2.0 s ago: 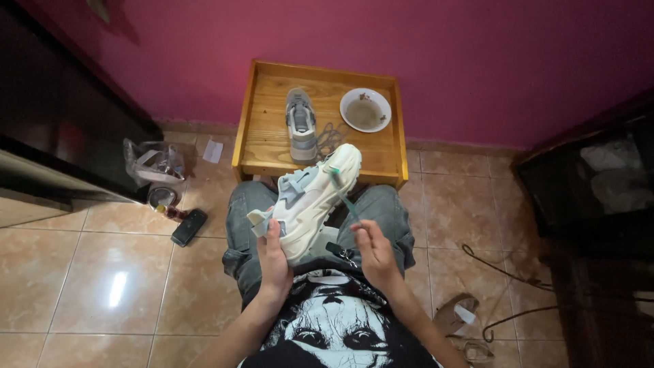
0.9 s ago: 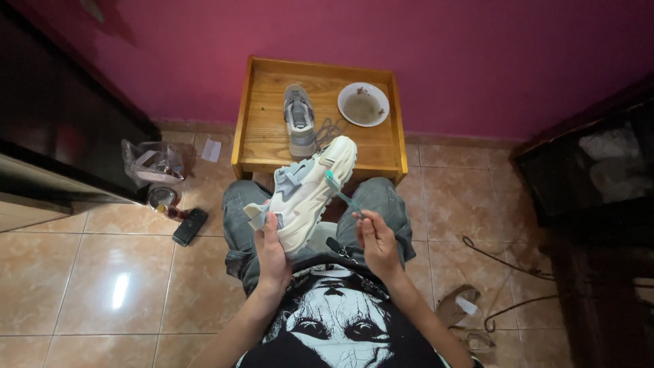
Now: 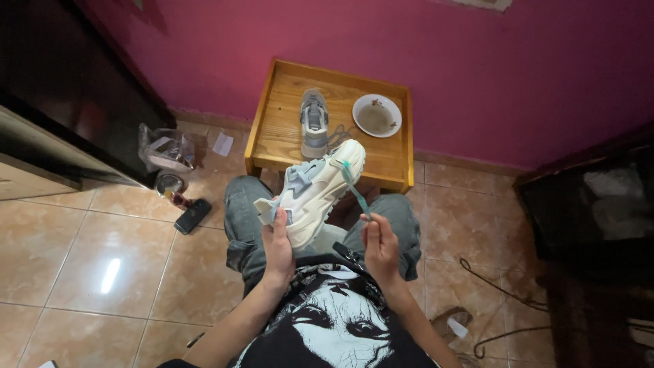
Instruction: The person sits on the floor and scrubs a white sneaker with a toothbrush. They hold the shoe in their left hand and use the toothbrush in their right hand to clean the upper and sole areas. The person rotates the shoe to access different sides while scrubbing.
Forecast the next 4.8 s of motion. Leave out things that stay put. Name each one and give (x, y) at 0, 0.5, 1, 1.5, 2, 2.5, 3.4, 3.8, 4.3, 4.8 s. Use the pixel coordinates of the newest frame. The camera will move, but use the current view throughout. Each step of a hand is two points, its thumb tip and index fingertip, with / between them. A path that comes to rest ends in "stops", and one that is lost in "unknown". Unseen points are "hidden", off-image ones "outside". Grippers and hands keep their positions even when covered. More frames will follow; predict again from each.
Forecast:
translucent green toothbrush: (358, 195) (358, 190) (355, 195) (345, 202) (348, 196) (356, 197) (350, 197) (351, 198) (350, 203) (342, 209)
left hand: (280, 205)/(276, 195) (279, 202)/(272, 195) (273, 200)/(272, 190) (276, 200)/(273, 193) (288, 197)/(285, 185) (291, 202)/(279, 192) (288, 201)/(282, 193) (291, 198)/(280, 191) (284, 199)/(276, 192) (281, 196)/(272, 191)
right hand: (374, 224)/(362, 218) (368, 221)/(356, 222) (370, 223)/(359, 227) (361, 225)/(356, 211) (362, 220)/(356, 216) (365, 221)/(363, 205) (362, 222)/(358, 207) (361, 222)/(358, 207) (362, 225)/(358, 211) (356, 231)/(352, 216)

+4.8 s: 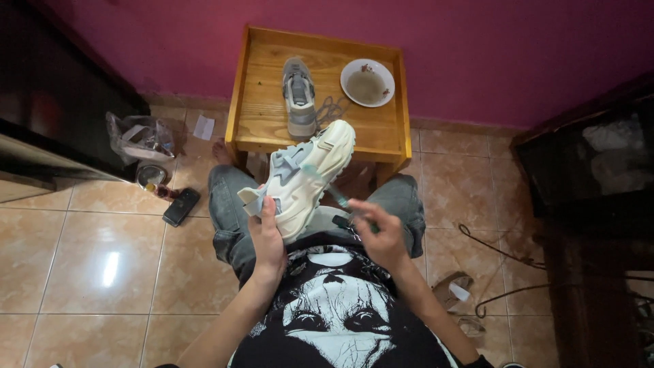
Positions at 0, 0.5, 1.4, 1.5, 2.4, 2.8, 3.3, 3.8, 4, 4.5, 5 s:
white and blue-grey sneaker: (302, 180) (298, 177) (296, 176) (296, 175) (300, 174) (301, 175) (302, 176) (303, 176) (309, 182) (304, 176) (292, 171)
translucent green toothbrush: (338, 197) (357, 178) (336, 195) (354, 181) (340, 195) (364, 181) (341, 193) (340, 190) (337, 194) (334, 198) (333, 209)
left hand: (268, 192)/(259, 184) (263, 193)/(257, 185) (275, 191)/(261, 187) (270, 194)/(257, 188) (269, 200)/(259, 187) (265, 202)/(259, 188) (264, 201)/(259, 187) (267, 201)/(260, 187) (283, 200)/(269, 184) (271, 200)/(260, 187) (255, 200)/(251, 188)
right hand: (357, 221)/(351, 204) (367, 210)/(364, 190) (356, 222)/(348, 204) (367, 214)/(363, 194) (365, 228)/(354, 208) (381, 215)/(375, 194) (363, 223)/(355, 204) (353, 222)/(351, 204) (354, 219)/(350, 204) (355, 220)/(349, 207) (353, 229)/(348, 217)

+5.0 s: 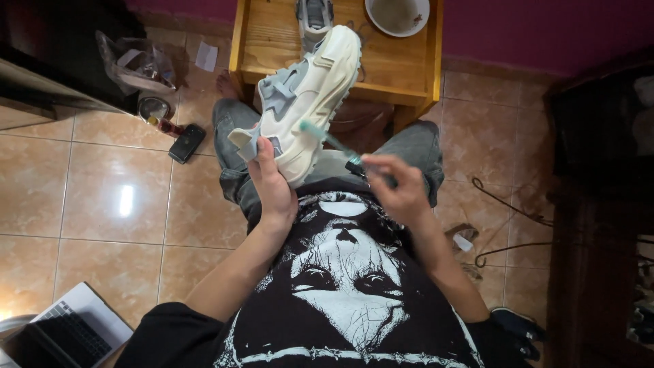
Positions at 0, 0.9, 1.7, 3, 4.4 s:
white and blue-grey sneaker: (302, 105) (306, 109) (312, 112) (320, 117) (313, 109)
translucent green toothbrush: (346, 152) (357, 139) (356, 139) (357, 136) (366, 145)
left hand: (260, 137)/(255, 123) (260, 137)/(261, 120) (265, 137)/(266, 123) (280, 141)/(268, 124) (259, 138)/(267, 117)
right hand: (367, 176)/(363, 162) (379, 166)/(373, 151) (372, 169)/(370, 149) (379, 165)/(374, 148) (381, 165)/(374, 154)

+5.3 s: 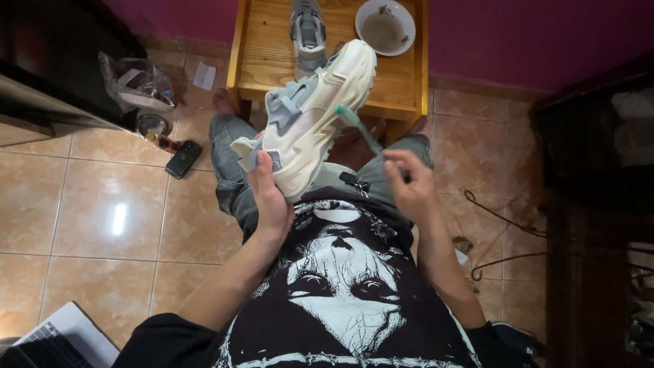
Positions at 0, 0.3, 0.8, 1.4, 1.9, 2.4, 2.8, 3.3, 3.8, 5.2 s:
white and blue-grey sneaker: (310, 119) (311, 122) (321, 123) (315, 121) (314, 122) (304, 118) (307, 121) (313, 121) (323, 124) (335, 128)
translucent green toothbrush: (372, 142) (395, 124) (351, 155) (379, 130) (374, 132) (377, 130) (354, 158) (397, 122) (394, 125) (404, 121)
left hand: (258, 148)/(266, 128) (263, 153)/(263, 131) (276, 158)/(268, 132) (274, 154)/(264, 129) (271, 154)/(260, 129) (262, 151)/(254, 127) (264, 154)/(258, 133) (273, 156)/(260, 131) (313, 185)/(275, 144) (325, 203)/(287, 154)
right hand: (381, 162)/(379, 151) (408, 154)/(407, 142) (367, 180)/(363, 170) (396, 159)/(392, 149) (387, 163)/(384, 153) (390, 160)/(384, 151) (366, 178)/(359, 172) (405, 152)/(395, 153) (407, 157)/(405, 140) (413, 155)/(408, 144)

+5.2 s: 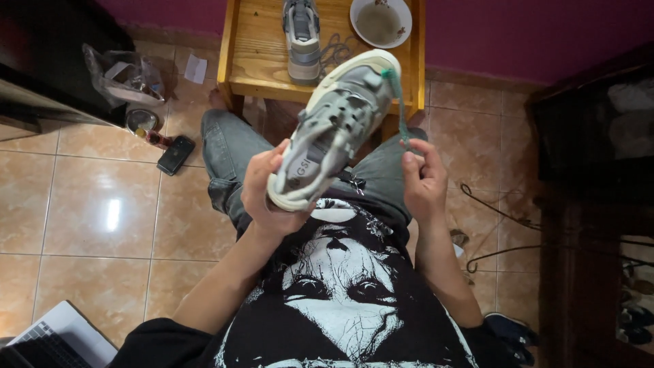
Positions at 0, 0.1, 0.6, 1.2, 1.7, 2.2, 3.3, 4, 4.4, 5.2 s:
white and blue-grey sneaker: (331, 129) (340, 136) (347, 143) (335, 135) (338, 134) (342, 136) (351, 149) (350, 145) (349, 144) (339, 140)
translucent green toothbrush: (402, 120) (407, 119) (427, 123) (416, 111) (415, 127) (419, 139) (409, 135) (409, 136) (414, 140) (421, 133)
left hand: (321, 207)/(281, 156) (326, 212)/(291, 167) (316, 197)/(289, 147) (318, 199)/(283, 152) (324, 200)/(289, 156) (331, 206)/(301, 167) (326, 218)/(319, 177) (322, 210)/(313, 171) (333, 206)/(307, 168) (328, 201)/(298, 160)
right hand: (410, 155)/(405, 143) (414, 154)/(407, 143) (394, 158)/(386, 167) (422, 158)/(429, 147) (436, 170)/(429, 157) (457, 172)/(437, 158) (448, 173)/(423, 158) (453, 173)/(430, 162) (460, 176)/(435, 165) (464, 176)/(439, 162)

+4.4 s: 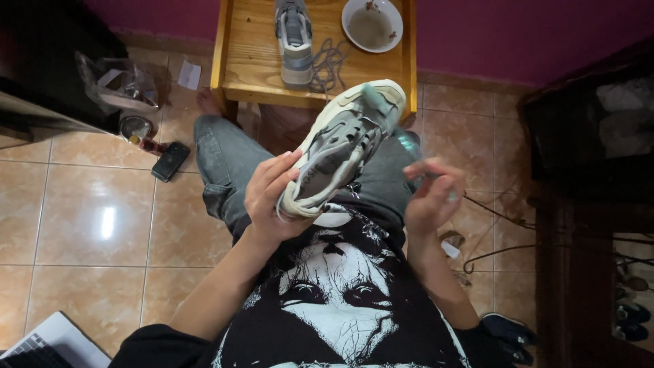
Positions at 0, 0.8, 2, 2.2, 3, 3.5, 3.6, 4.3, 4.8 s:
right hand: (453, 176)/(428, 166) (456, 176)/(432, 163) (452, 176)/(427, 161) (451, 173)/(426, 158) (444, 170)/(417, 158) (445, 171)/(419, 161) (446, 166)/(423, 158) (455, 165)/(433, 155) (444, 166)/(421, 161)

